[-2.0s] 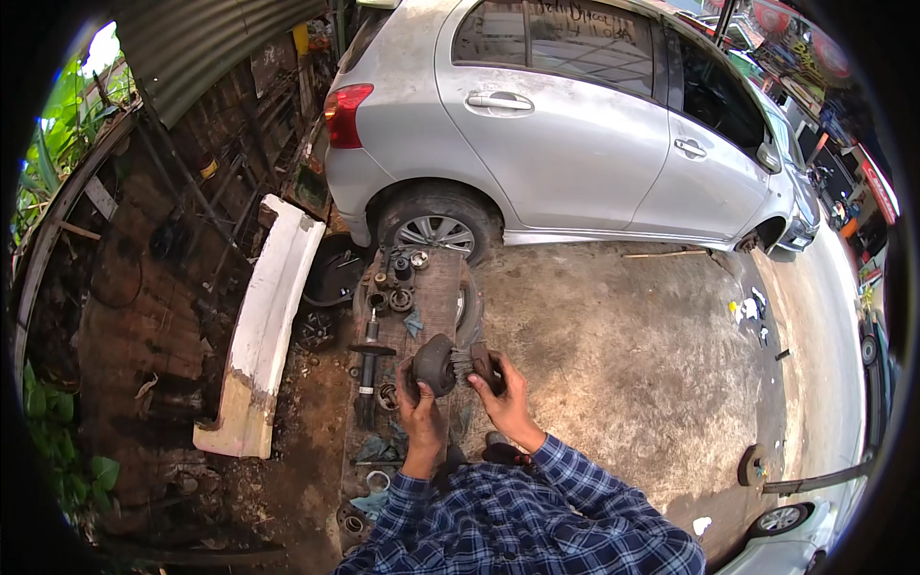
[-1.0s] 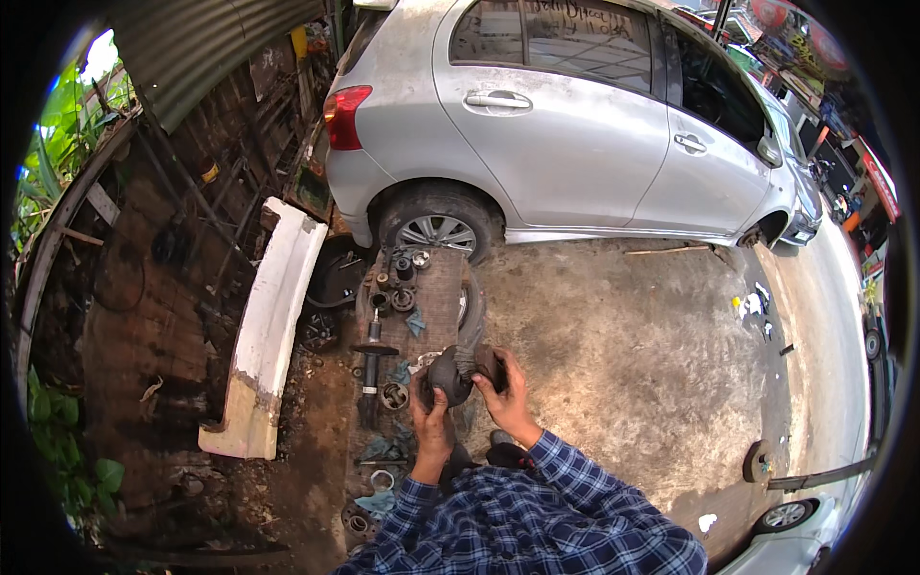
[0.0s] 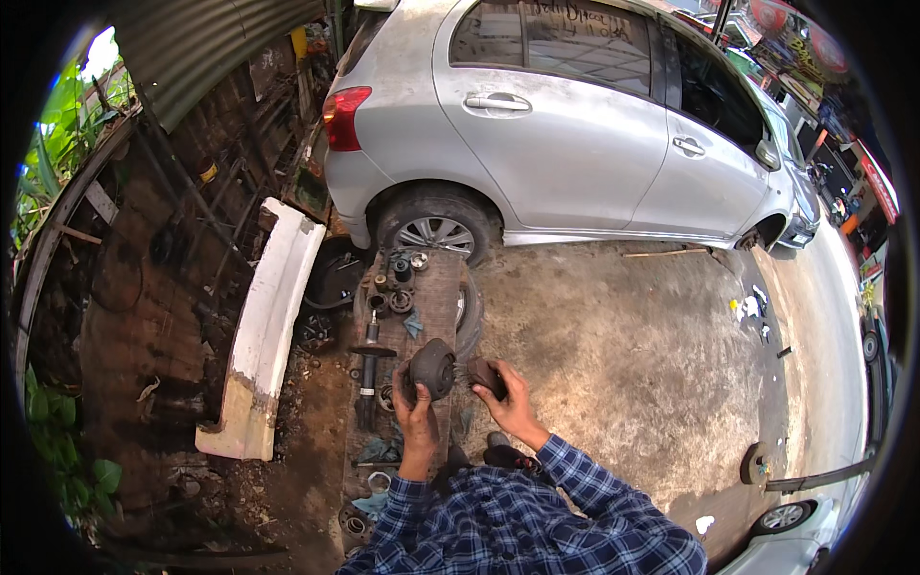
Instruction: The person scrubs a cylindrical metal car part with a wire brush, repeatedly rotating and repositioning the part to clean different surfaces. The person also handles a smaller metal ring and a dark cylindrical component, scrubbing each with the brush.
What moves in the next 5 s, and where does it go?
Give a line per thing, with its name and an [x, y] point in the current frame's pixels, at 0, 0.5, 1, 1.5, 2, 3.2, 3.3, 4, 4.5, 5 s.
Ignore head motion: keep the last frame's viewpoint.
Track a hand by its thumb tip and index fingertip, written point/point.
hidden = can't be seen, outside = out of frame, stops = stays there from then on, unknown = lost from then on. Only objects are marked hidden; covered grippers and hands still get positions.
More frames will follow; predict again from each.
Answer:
wooden wire brush: [484, 378] [485, 363] [470, 374] [469, 379] [481, 376] [477, 377] [466, 378] [423, 368] [403, 396] [403, 364]
dark round pulley-like part: [430, 369] [437, 375] [424, 369] [420, 376] [426, 383] [422, 387] [424, 386] [367, 404] [364, 404] [375, 409]
left hand: [422, 380]/[410, 362] [424, 382]/[413, 364] [410, 383]/[399, 361] [405, 386]/[400, 370] [404, 390]/[401, 373] [406, 394]/[401, 377] [402, 396]/[398, 380] [338, 422]/[345, 405] [334, 405]/[345, 391] [345, 402]/[367, 382]
right hand: [472, 383]/[484, 359] [471, 378]/[485, 354] [459, 386]/[469, 363] [457, 387]/[468, 367] [467, 384]/[479, 361] [466, 389]/[474, 362] [461, 393]/[469, 366] [409, 381]/[420, 347] [390, 377]/[390, 360] [399, 360]/[394, 339]

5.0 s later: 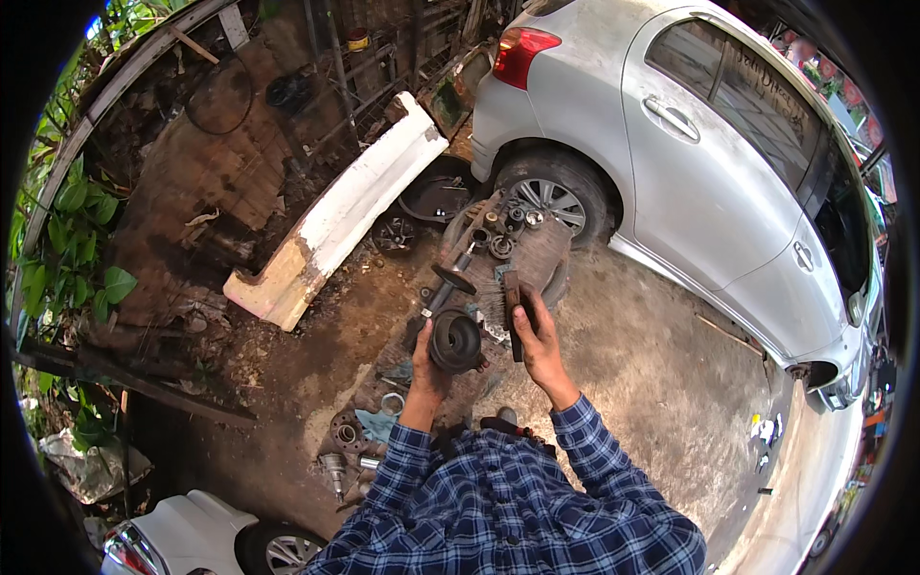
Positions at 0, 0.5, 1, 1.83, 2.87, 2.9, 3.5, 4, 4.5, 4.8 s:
wooden wire brush: [513, 312] [513, 321] [485, 355] [522, 351] [470, 367] [469, 368] [487, 358] [474, 360] [468, 400] [490, 391]
dark round pulley-like part: [454, 341] [443, 340] [450, 336] [439, 333] [400, 375] [401, 375] [437, 358] [441, 392] [438, 439] [450, 421]
left hand: [431, 320]/[457, 310] [410, 324]/[437, 307] [438, 325]/[446, 304] [401, 316]/[443, 306] [374, 367]/[377, 362] [375, 367]/[381, 362] [427, 362]/[421, 348] [420, 407]/[422, 396] [441, 443]/[415, 441] [452, 426]/[421, 419]
right hand: [515, 307]/[514, 283] [504, 332]/[515, 303] [476, 369]/[481, 339] [545, 321]/[509, 308] [456, 360]/[475, 337] [453, 364]/[472, 341] [475, 345]/[484, 330] [461, 377]/[452, 337] [453, 422]/[437, 381] [476, 408]/[464, 367]

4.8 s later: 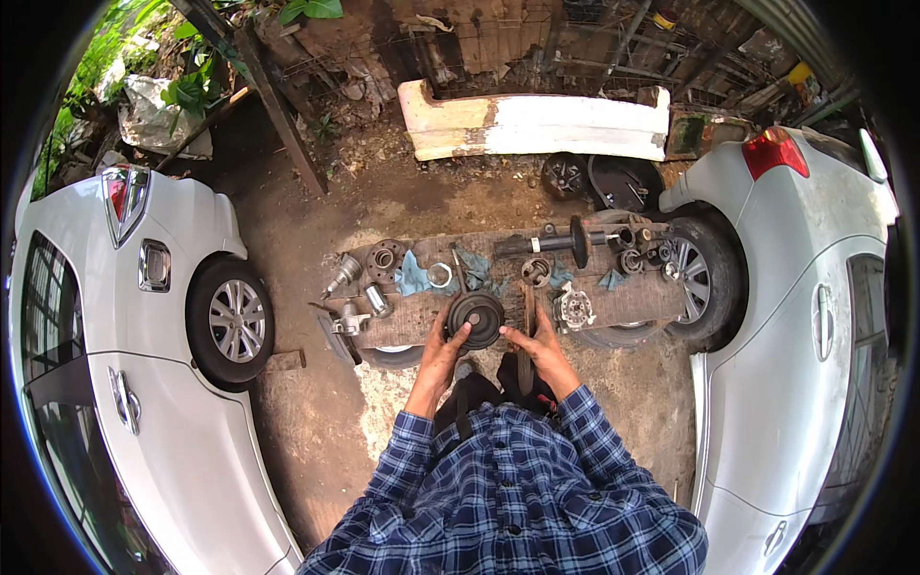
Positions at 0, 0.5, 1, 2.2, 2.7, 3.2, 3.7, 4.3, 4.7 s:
wooden wire brush: [525, 335] [615, 331] [673, 330] [668, 300] [605, 317] [516, 336] [444, 304] [416, 289] [417, 308]
dark round pulley-like part: [474, 321] [576, 318] [643, 313] hidden [647, 289] stops
left hand: [472, 325]/[454, 298] [574, 327]/[551, 305] [637, 312]/[617, 305] [625, 296]/[623, 290] [559, 342]/[560, 333] [427, 378]/[431, 367] [381, 368]/[387, 358] [355, 317]/[362, 311] [385, 305]/[372, 303]
right hand: [504, 333]/[526, 300] [604, 328]/[611, 300] [666, 326]/[667, 307] [662, 296]/[662, 278] [595, 327]/[588, 289] [496, 342]/[502, 302] [420, 307]/[430, 274] [394, 274]/[418, 264] [402, 291]/[423, 289]

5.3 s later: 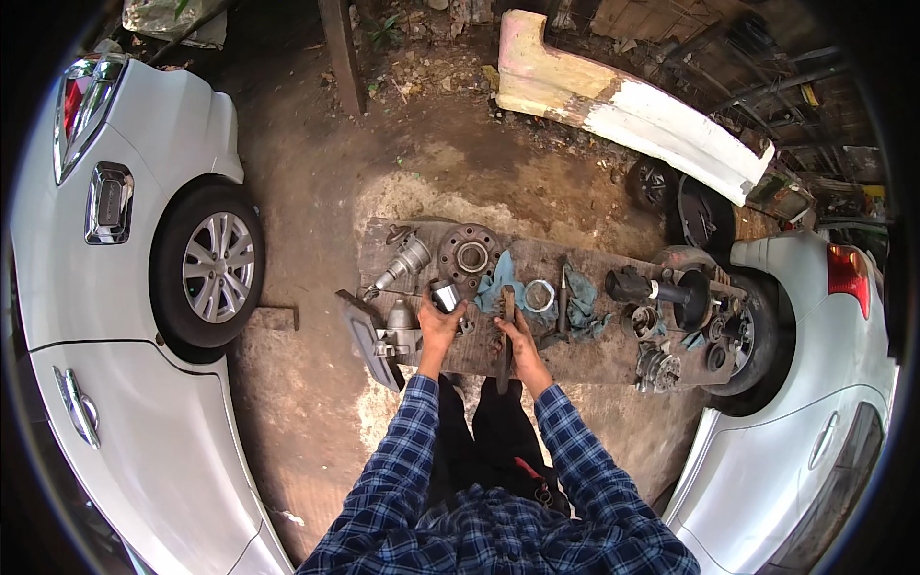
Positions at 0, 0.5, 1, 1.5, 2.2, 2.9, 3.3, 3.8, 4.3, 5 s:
wooden wire brush: [505, 336] [597, 354] [745, 365] [777, 363] [799, 340] [777, 329] [782, 322] [751, 324] [787, 327] [791, 315]
silver cylindrical motor body: [444, 296] [542, 344] [713, 361] [757, 373] [745, 321] [741, 310] [739, 303] [720, 299] [721, 315] [755, 335]
dark round motor end cap: [438, 285] [552, 321] [719, 351] [756, 366] [744, 318] [739, 310] [738, 301] [720, 296] [719, 308] [758, 331]
left hand: [467, 303]/[429, 285] [573, 365]/[554, 287] [694, 381]/[729, 328] [750, 387]/[772, 339] [735, 343]/[757, 298] [725, 330]/[752, 280] [723, 319]/[751, 261] [707, 319]/[732, 249] [716, 329]/[731, 263] [723, 340]/[741, 292]
right hand: [501, 320]/[515, 307] [613, 351]/[608, 307] [724, 391]/[754, 311] [788, 372]/[783, 305] [791, 363]/[806, 316] [766, 356]/[785, 311] [771, 341]/[797, 297] [741, 357]/[765, 305] [777, 341]/[801, 305] [765, 351]/[797, 278]

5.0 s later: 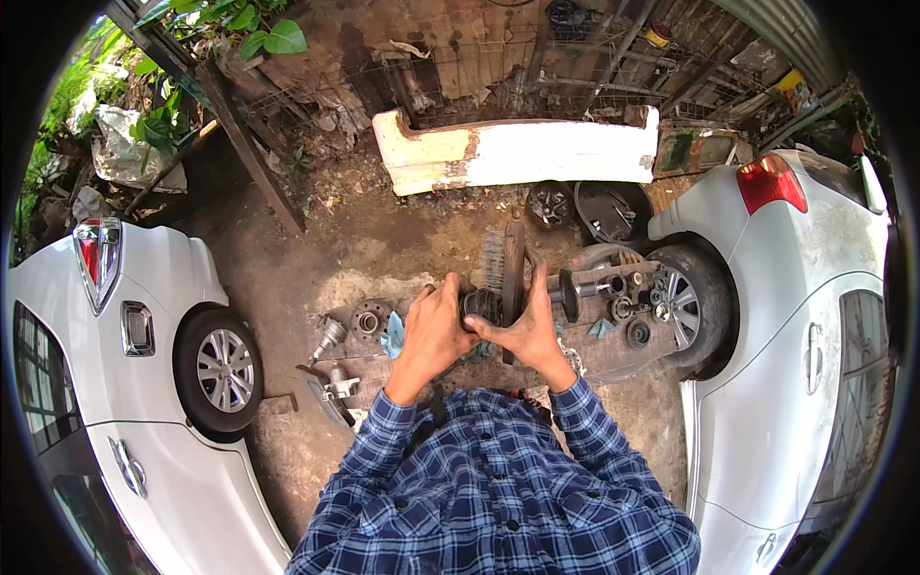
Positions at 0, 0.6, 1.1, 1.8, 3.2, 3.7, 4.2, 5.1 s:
wooden wire brush: [510, 280] [531, 290] [531, 287] [487, 298] [488, 304] [490, 287] [488, 280] [480, 256]
silver cylindrical motor body: [473, 310] [491, 326] [449, 322] [452, 329] [460, 330] [459, 314] [458, 317] [460, 327]
dark round motor end cap: [487, 306] [507, 324] [444, 284] [453, 300] [472, 306] [469, 293] [467, 299] [474, 305]
left hand: [470, 323]/[460, 285] [495, 340]/[478, 302] [453, 289]/[453, 286] [449, 308]/[450, 306] [477, 359]/[465, 305] [477, 343]/[465, 298] [475, 345]/[459, 296] [475, 363]/[454, 298]
right hand: [468, 319]/[520, 248] [491, 336]/[530, 257] [516, 304]/[533, 266] [493, 323]/[504, 290] [516, 340]/[500, 301] [515, 329]/[530, 291] [515, 323]/[502, 280] [467, 316]/[499, 253]

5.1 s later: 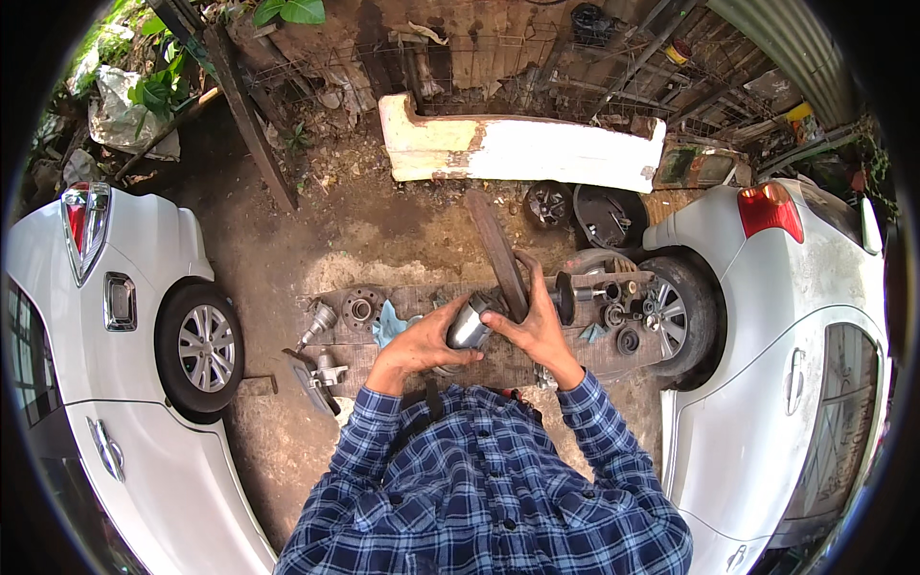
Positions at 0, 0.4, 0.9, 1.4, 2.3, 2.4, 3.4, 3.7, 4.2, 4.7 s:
wooden wire brush: [497, 256] [485, 262] [478, 266] [496, 288] [493, 298] [495, 296] [505, 259] [492, 269] [478, 267] [437, 271]
silver cylindrical motor body: [469, 326] [474, 341] [471, 335] [456, 331] [465, 346] [466, 346] [456, 334] [444, 322] [439, 321] [404, 331]
dark round motor end cap: [484, 305] [486, 320] [483, 314] [465, 311] [476, 327] [479, 327] [500, 305] [498, 308] [483, 305] [446, 311]
left hand: [482, 364]/[461, 295] [483, 376]/[470, 304] [484, 372]/[471, 307] [472, 361]/[452, 298] [476, 372]/[461, 315] [477, 375]/[465, 317] [482, 349]/[467, 312] [486, 333]/[465, 300] [479, 329]/[457, 300] [445, 333]/[419, 312]
right hand: [481, 317]/[516, 255] [479, 318]/[498, 268] [485, 298]/[491, 270] [513, 330]/[524, 292] [515, 335]/[521, 295] [519, 334]/[526, 294] [522, 300]/[515, 271] [523, 294]/[495, 289] [511, 297]/[484, 292] [470, 295]/[449, 301]

